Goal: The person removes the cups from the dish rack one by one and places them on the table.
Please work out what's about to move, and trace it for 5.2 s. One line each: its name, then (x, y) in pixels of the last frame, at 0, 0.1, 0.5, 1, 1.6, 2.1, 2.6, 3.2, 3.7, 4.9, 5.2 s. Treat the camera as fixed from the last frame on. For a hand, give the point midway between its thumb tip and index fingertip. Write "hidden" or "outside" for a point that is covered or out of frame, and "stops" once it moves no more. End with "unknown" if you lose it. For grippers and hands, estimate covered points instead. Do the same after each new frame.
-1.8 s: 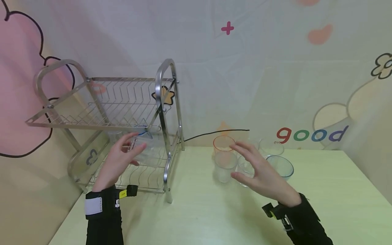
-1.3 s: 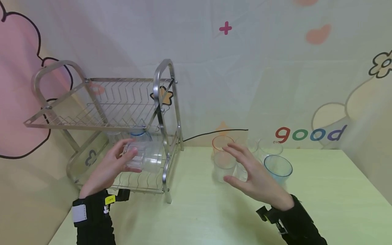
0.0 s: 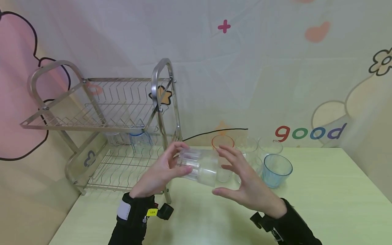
clear plastic cup: (199, 167) (201, 167) (206, 168) (211, 169) (217, 170) (219, 174) (223, 176) (224, 181) (224, 185) (220, 189) (220, 189)
left hand: (194, 156) (196, 156) (200, 157) (203, 159) (208, 163) (198, 164) (168, 165) (150, 146) (148, 134) (150, 130) (149, 130)
right hand: (217, 168) (216, 168) (218, 168) (221, 169) (224, 169) (220, 169) (219, 172) (220, 177) (220, 180) (216, 181) (216, 180)

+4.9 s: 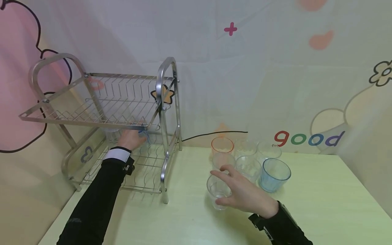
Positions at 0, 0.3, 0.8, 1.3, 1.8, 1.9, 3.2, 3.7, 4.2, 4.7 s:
blue translucent cup: (141, 138) (141, 138) (140, 139) (138, 139) (137, 143) (135, 145) (145, 167) (177, 170) (192, 170) (200, 172)
left hand: (150, 128) (148, 129) (146, 130) (141, 127) (136, 133) (134, 135) (143, 152) (172, 155) (185, 158) (192, 160)
right hand: (215, 183) (215, 182) (215, 184) (220, 178) (224, 171) (224, 171) (211, 174) (207, 178) (209, 172) (212, 170)

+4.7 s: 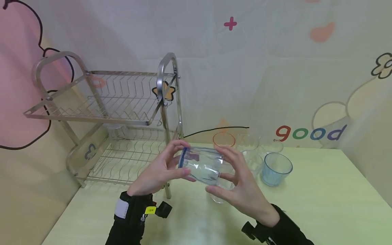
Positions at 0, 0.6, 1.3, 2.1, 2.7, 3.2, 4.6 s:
blue translucent cup: (202, 165) (206, 164) (213, 164) (251, 165) (265, 169) (263, 173) (251, 186)
left hand: (193, 156) (197, 155) (200, 157) (185, 155) (161, 147) (142, 135) (133, 120)
right hand: (213, 165) (216, 163) (223, 164) (250, 162) (260, 165) (258, 169) (246, 181)

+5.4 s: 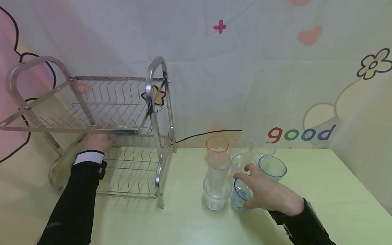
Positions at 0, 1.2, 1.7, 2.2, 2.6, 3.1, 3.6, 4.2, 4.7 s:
clear plastic cup: (107, 141) (108, 141) (109, 141) (112, 142) (114, 146) (117, 154) (109, 161) (122, 173) (145, 183)
left hand: (121, 132) (122, 133) (123, 132) (122, 134) (121, 135) (116, 145) (110, 151) (121, 159) (142, 168)
right hand: (239, 188) (236, 186) (237, 181) (236, 174) (234, 171) (233, 172) (231, 173) (223, 175) (215, 183)

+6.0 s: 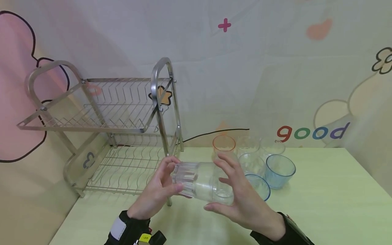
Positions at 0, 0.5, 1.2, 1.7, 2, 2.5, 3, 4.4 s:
clear plastic cup: (196, 181) (204, 183) (208, 183) (215, 184) (226, 190) (260, 194) (278, 195) (291, 197)
left hand: (185, 171) (192, 174) (195, 176) (203, 177) (211, 181) (203, 173) (206, 175) (210, 175)
right hand: (211, 181) (214, 178) (215, 178) (223, 178) (234, 183) (261, 188) (274, 191) (281, 189)

